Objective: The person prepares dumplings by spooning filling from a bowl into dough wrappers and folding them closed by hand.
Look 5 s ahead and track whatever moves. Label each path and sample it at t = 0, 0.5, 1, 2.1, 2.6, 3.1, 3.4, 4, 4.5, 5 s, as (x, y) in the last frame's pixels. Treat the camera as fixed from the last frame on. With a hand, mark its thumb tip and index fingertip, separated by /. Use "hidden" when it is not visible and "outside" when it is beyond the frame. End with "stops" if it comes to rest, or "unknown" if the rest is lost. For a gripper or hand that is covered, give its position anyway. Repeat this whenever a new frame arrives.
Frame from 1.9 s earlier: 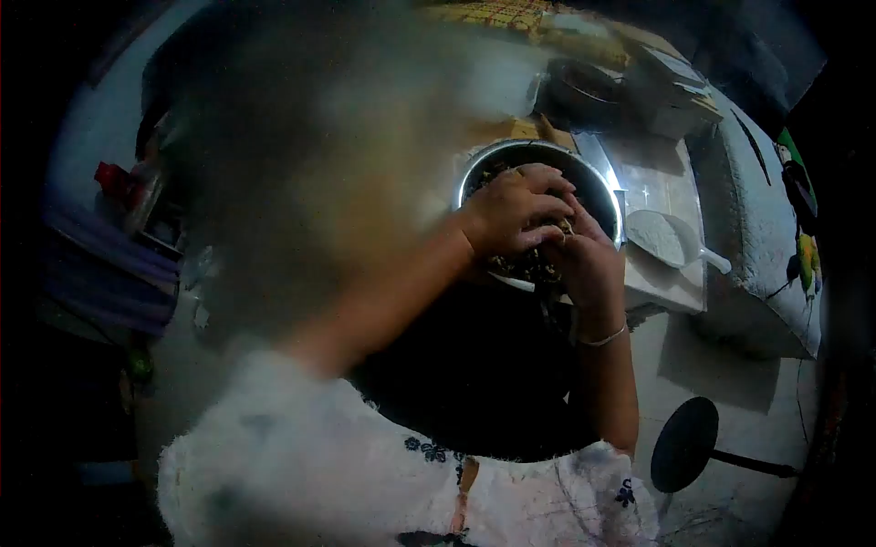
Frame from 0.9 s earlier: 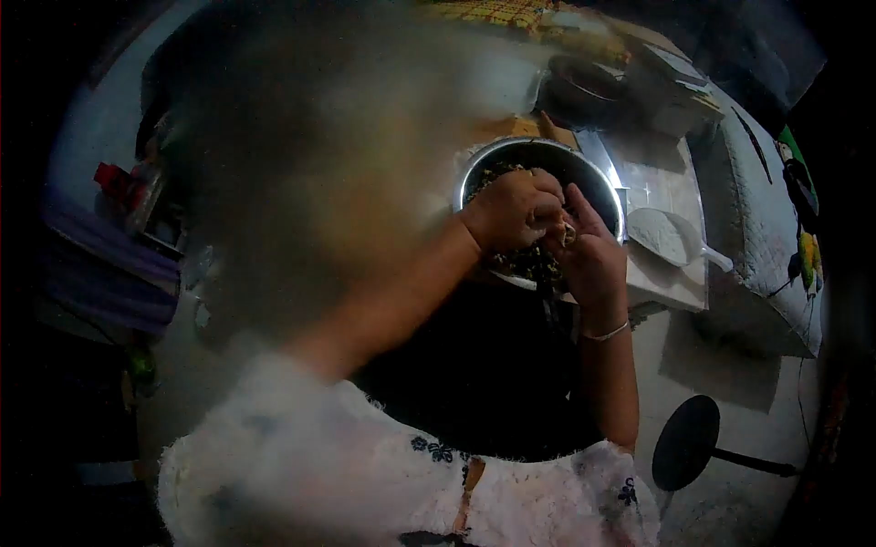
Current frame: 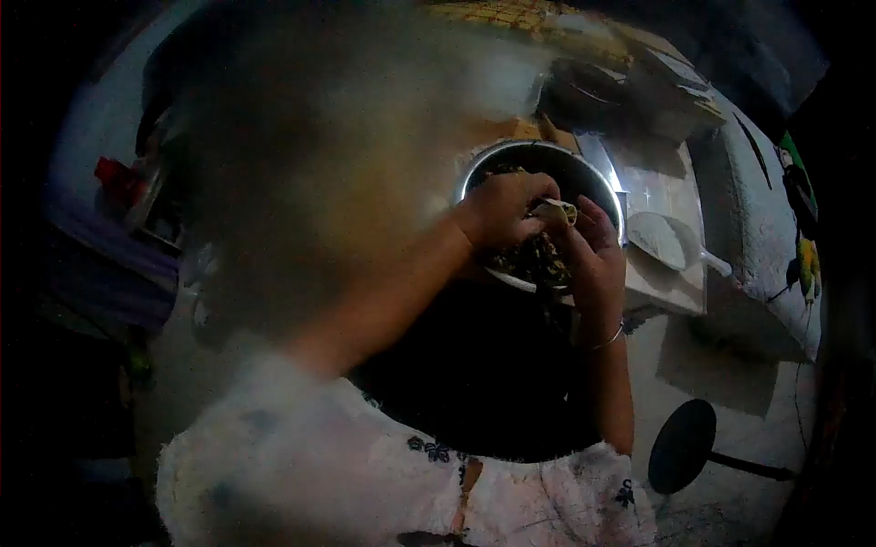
left hand: (547, 224)/(551, 202) (555, 228)/(567, 202) (559, 232)/(569, 211) (559, 232)/(568, 208) (550, 239)/(560, 215) (555, 240)/(565, 217) (552, 234)/(563, 210) (553, 237)/(573, 193) (555, 244)/(582, 201) (554, 243)/(579, 198)
right hand: (566, 229)/(574, 202) (570, 230)/(577, 212) (574, 226)/(579, 214) (575, 229)/(577, 217) (571, 226)/(567, 218) (577, 228)/(575, 224) (576, 226)/(572, 224) (571, 227)/(571, 216) (574, 228)/(577, 228) (568, 228)/(569, 222)

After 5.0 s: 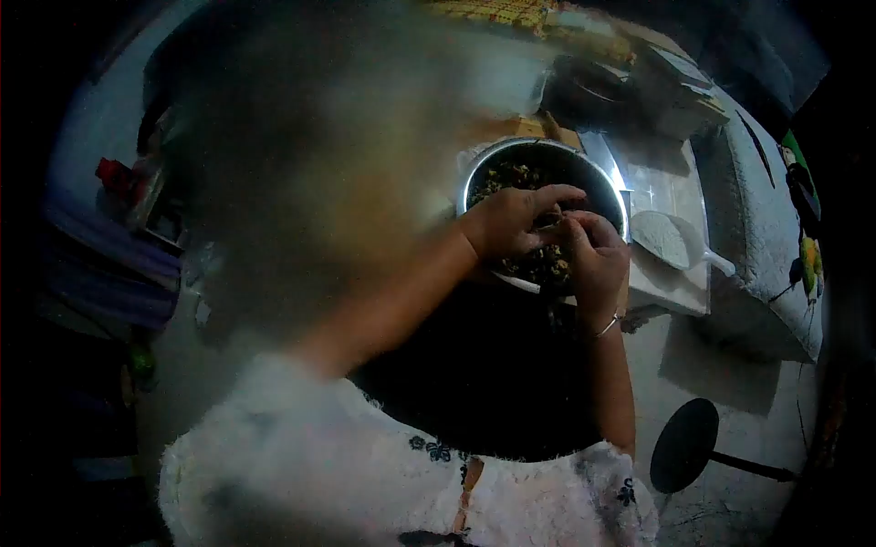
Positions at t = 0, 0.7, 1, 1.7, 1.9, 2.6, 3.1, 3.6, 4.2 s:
filled dough dumpling: (553, 219) (567, 212) (569, 212) (562, 212) (560, 212) (556, 215) (553, 215) (548, 208) (546, 214)
left hand: (555, 236)/(579, 191) (560, 221)/(564, 203) (562, 218)/(569, 204) (549, 205)/(551, 199) (547, 195)/(546, 189) (551, 214)/(551, 207) (544, 215)/(543, 210) (539, 203)/(540, 194) (536, 209)/(536, 202)
right hand: (569, 222)/(570, 216) (588, 211)/(576, 204) (589, 212)/(576, 204) (580, 213)/(571, 208) (581, 212)/(571, 208) (576, 212)/(568, 207) (563, 215)/(563, 210) stops

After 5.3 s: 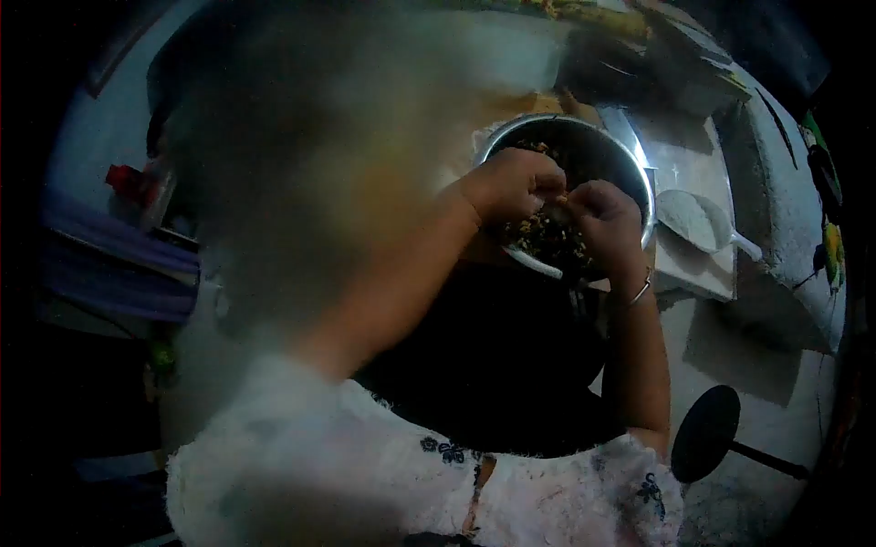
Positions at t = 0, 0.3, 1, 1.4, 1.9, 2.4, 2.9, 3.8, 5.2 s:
filled dough dumpling: (557, 205) (555, 195) (542, 200) (537, 199) (539, 206) (538, 196) (530, 207) (530, 194) (537, 202)
left hand: (547, 205)/(554, 194) (556, 184)/(558, 179) (535, 196)/(538, 185) (533, 197)/(536, 187) (538, 197)/(538, 189) (534, 190)/(534, 185) (530, 199)/(528, 195) (522, 183)/(523, 181) (537, 191)/(535, 188)
right hand: (571, 209)/(573, 194) (567, 195)/(571, 191) (549, 199)/(554, 187) (552, 198)/(553, 186) (554, 202)/(554, 185) (551, 199)/(554, 192) (542, 204)/(546, 193) (544, 190)/(547, 182) (552, 196)/(558, 189)

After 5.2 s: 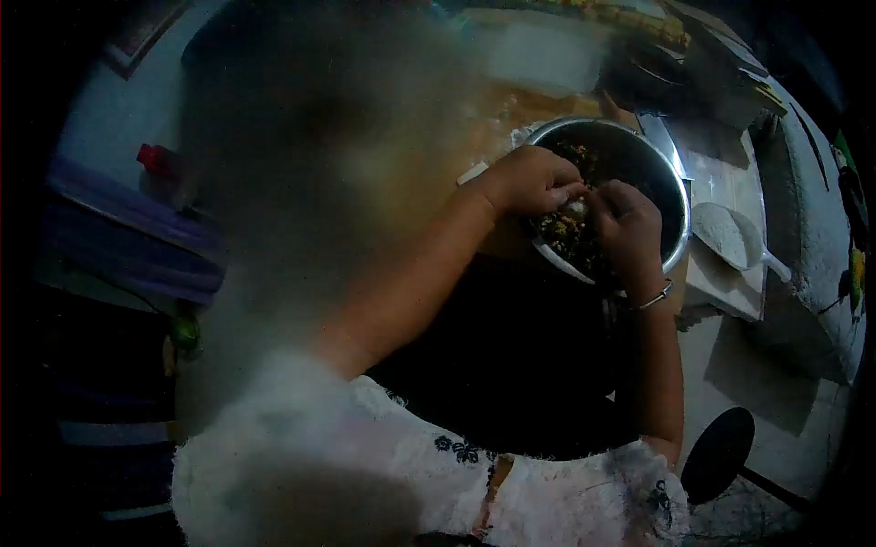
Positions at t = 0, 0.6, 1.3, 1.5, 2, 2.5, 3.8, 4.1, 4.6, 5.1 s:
filled dough dumpling: (578, 205) (573, 191) (437, 165) (435, 165) (435, 159) (435, 159) hidden hidden hidden hidden
round dough wrapper: hidden hidden (475, 182) (475, 182) (475, 182) (475, 182) (475, 172) (512, 170) (593, 170) (586, 179)
left hand: (579, 193)/(577, 191) (564, 180)/(563, 178) (434, 153)/(428, 159) (437, 153)/(433, 156) (425, 151)/(422, 150) (432, 163)/(427, 158) (481, 171)/(486, 160) (510, 137)/(516, 126) (590, 176)/(598, 156) (583, 168)/(597, 152)
right hand: (592, 200)/(599, 193) (603, 200)/(599, 188) (619, 240)/(613, 228) (615, 240)/(609, 228) (611, 239)/(606, 226) (608, 239)/(606, 225) (606, 236)/(604, 222) (609, 211)/(606, 199) (603, 168)/(605, 159) (596, 176)/(603, 162)

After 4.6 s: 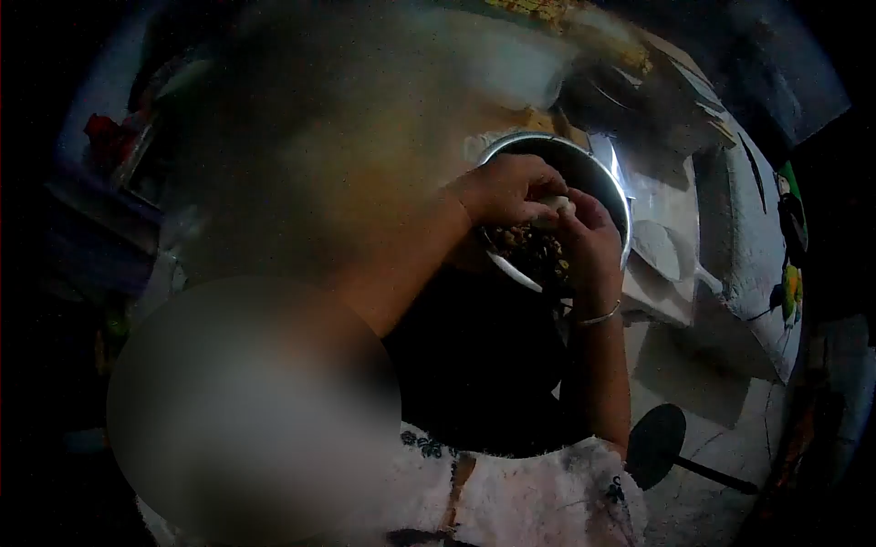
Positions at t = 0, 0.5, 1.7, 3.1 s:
round dough wrapper: (553, 206) (541, 212) (502, 181) (496, 177)
pair of dark chopsticks: (553, 295) (553, 295) (549, 305) (623, 242)
left hand: (550, 213)/(560, 192) (539, 201)/(556, 185) (502, 166)/(508, 164) (497, 163)/(504, 162)
right hand: (563, 204)/(562, 192) (551, 210)/(558, 194) (550, 276)/(535, 266) (595, 219)/(582, 223)

